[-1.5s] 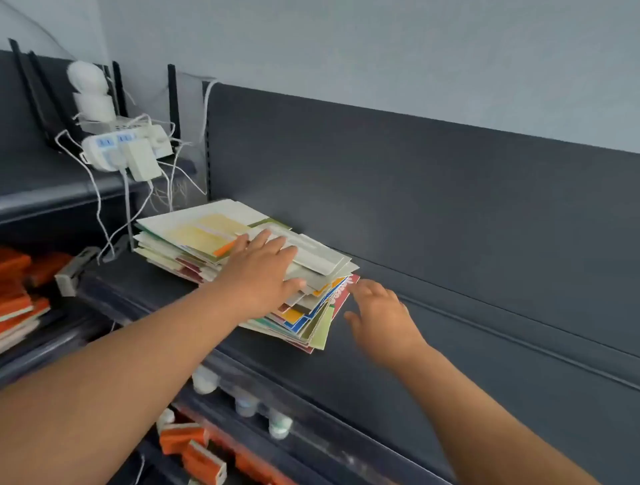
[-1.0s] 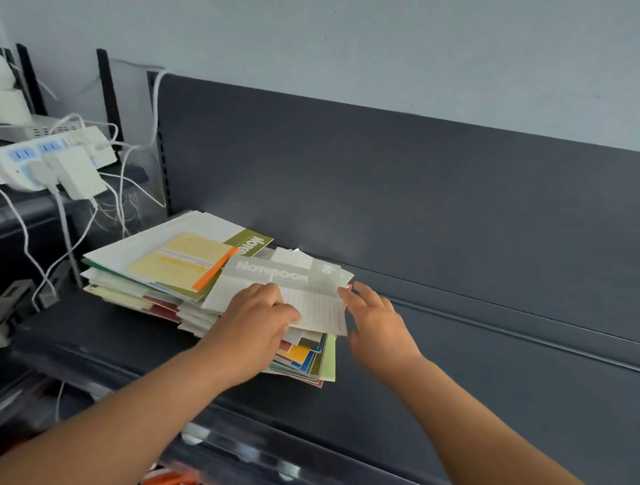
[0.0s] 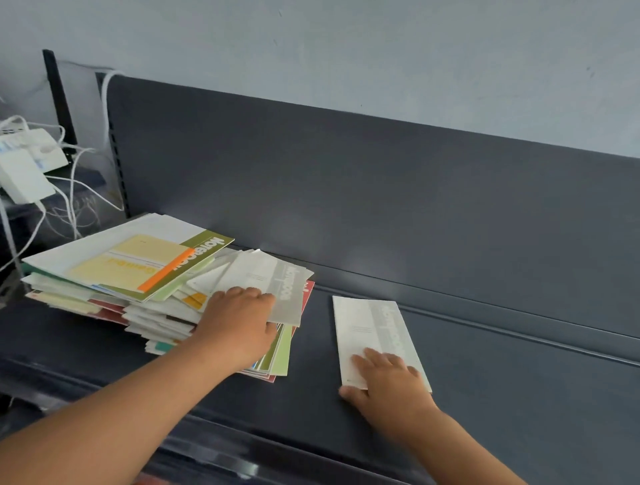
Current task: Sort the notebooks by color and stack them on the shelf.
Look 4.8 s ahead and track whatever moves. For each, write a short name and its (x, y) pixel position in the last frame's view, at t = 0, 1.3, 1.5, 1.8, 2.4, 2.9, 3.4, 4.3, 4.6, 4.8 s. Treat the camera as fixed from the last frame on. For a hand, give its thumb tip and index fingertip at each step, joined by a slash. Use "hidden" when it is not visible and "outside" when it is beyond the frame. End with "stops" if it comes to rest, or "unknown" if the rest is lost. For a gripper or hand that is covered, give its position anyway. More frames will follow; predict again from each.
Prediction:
small grey-striped notebook: (265, 285) (284, 298) (305, 309) (350, 334) (357, 334) (357, 334) (357, 334) hidden hidden hidden
small yellow-striped notebook: hidden (232, 284) (232, 284) (242, 282) (242, 288) (248, 289) (279, 294) (366, 332) hidden hidden
small yellow-striped notebook: hidden hidden hidden hidden hidden hidden (211, 279) (284, 299) (355, 331) (355, 330)
small yellow-striped notebook: hidden hidden hidden hidden hidden hidden hidden (219, 275) (233, 283) (243, 290)
left hand: (278, 311)/(274, 301) (296, 332)/(294, 329) (320, 356)/(317, 342) (296, 335)/(279, 282) (267, 339)/(268, 294) (261, 324)/(260, 285) (270, 328)/(264, 289) (259, 329)/(249, 280) (256, 332)/(238, 292) (262, 329)/(257, 298)
right hand: (344, 384)/(351, 356) (324, 349)/(324, 303) (338, 351)/(320, 329) (399, 375)/(366, 353) (294, 342)/(297, 303) (284, 342)/(281, 297) (320, 342)/(305, 317) (322, 345)/(296, 307) (383, 376)/(359, 342) (360, 364)/(348, 331)

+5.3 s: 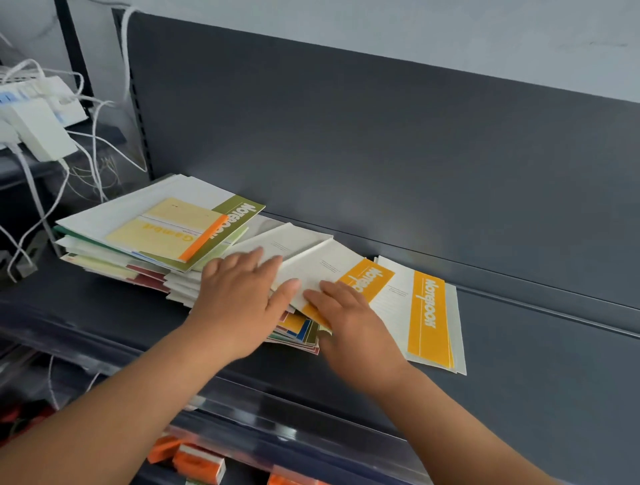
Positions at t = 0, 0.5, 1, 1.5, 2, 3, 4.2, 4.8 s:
small yellow-striped notebook: (335, 280) (337, 277) (422, 306) (417, 313) (466, 316) stops
small grey-striped notebook: (278, 242) (278, 242) (327, 266) (323, 270) (417, 315) (431, 335) stops
large grey-striped notebook: hidden hidden (296, 263) (296, 263) (296, 263) (287, 266) (472, 300) (581, 376)
left hand: (300, 273)/(283, 251) (305, 290)/(286, 265) (345, 316)/(328, 276) (334, 293)/(323, 283) (412, 362)/(415, 342) (290, 297)/(268, 259) (428, 327)/(461, 287) (584, 420)/(574, 376)
right hand: (320, 326)/(304, 280) (317, 321)/(313, 280) (455, 341)/(428, 318) (411, 347)/(414, 313) (446, 369)/(441, 308) (297, 331)/(309, 277) (525, 360)/(501, 319) (628, 453)/(615, 398)

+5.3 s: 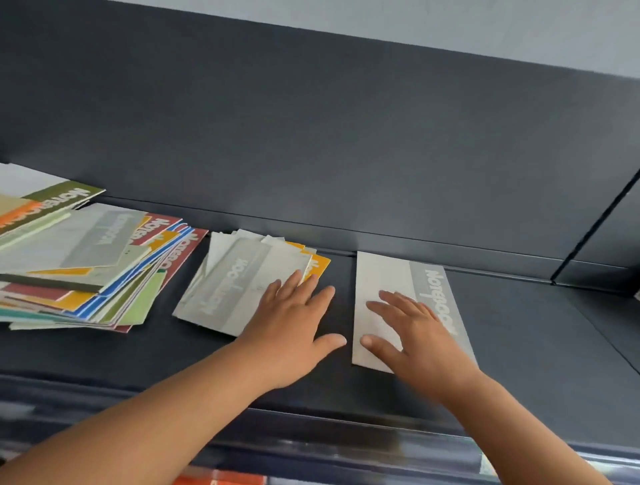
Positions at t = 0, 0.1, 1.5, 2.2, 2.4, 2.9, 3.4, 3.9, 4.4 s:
small grey-striped notebook: (85, 238) (85, 238) (79, 240) (113, 244) (113, 244) (113, 244) (113, 244) hidden hidden
small yellow-striped notebook: (65, 271) (65, 271) (65, 271) (107, 254) (105, 254) (117, 255) (152, 264) (252, 273) (251, 279)
small grey Gambit notepad: (112, 268) (112, 268) (112, 268) (112, 268) (112, 268) (105, 264) (99, 259) (93, 255) (42, 245)
left hand: (345, 326)/(335, 273) (304, 312)/(294, 259) (69, 285)/(68, 225) (88, 280)/(109, 248) (86, 285)/(103, 248) (83, 270)/(81, 226) (92, 274)/(84, 219) (72, 260)/(81, 255) (4, 262)/(23, 235)
right hand: (364, 331)/(362, 296) (318, 321)/(326, 286) (143, 278)/(143, 268) (118, 308)/(137, 251) (112, 302)/(122, 259) (136, 276)/(131, 270) (184, 286)/(181, 281) (281, 307)/(261, 289) (113, 256)/(113, 244)

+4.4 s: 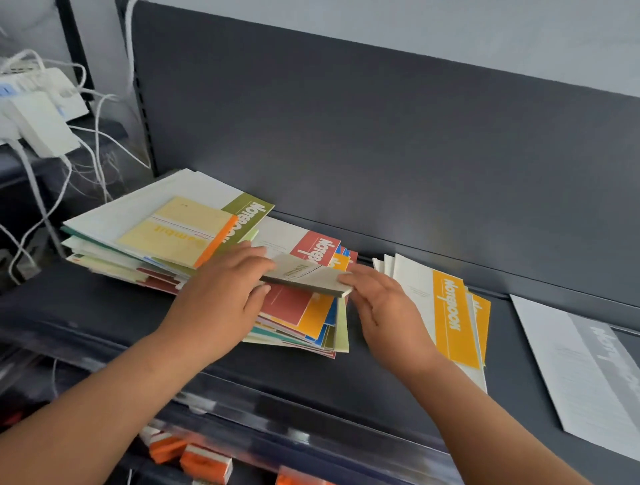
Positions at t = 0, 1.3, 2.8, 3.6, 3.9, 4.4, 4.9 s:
small grey Gambit notepad: (305, 274) (254, 262) (322, 249) outside outside outside outside
small yellow Gambit notepad: (180, 231) (301, 285) (409, 264) outside outside outside outside
left hand: (267, 284)/(274, 258) (273, 321)/(263, 258) (295, 240)/(307, 245) outside outside outside outside
right hand: (350, 288)/(336, 273) (301, 292)/(320, 283) (413, 273)/(410, 245) outside outside outside outside

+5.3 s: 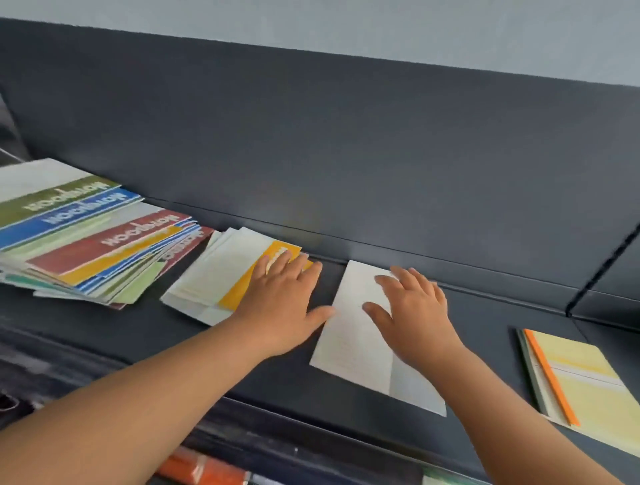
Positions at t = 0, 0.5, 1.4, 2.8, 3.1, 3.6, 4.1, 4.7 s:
large green- and blue-striped notebooks: (45, 192) (45, 192) (30, 201) (134, 233) (141, 233) (191, 213) (298, 255) (415, 322)
left hand: (336, 300)/(321, 253) (84, 272)/(77, 229) outside outside outside (11, 181)/(24, 164) (144, 217)/(149, 215) (341, 305)/(344, 310)
right hand: (365, 297)/(376, 270) (142, 281)/(169, 256) (37, 226)/(71, 208) (37, 215)/(95, 208) (42, 209)/(93, 204) (97, 212)/(110, 214) (233, 262)/(241, 260) (430, 330)/(440, 332)

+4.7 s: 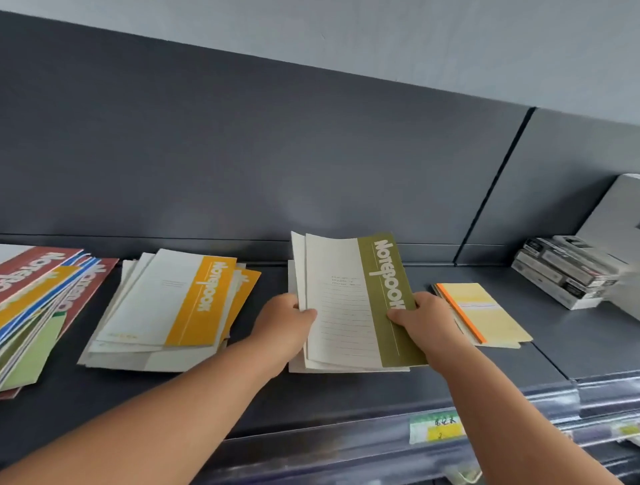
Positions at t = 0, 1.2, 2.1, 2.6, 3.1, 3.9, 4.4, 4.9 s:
large green- and blue-striped notebooks: (355, 302) (373, 287) stops
small grey Gambit notepad: outside outside outside outside outside (26, 269) (15, 272) outside
left hand: (311, 306)/(313, 309) outside outside outside outside outside outside outside
right hand: (387, 305)/(395, 305) (38, 274)/(67, 241) outside outside outside outside outside outside

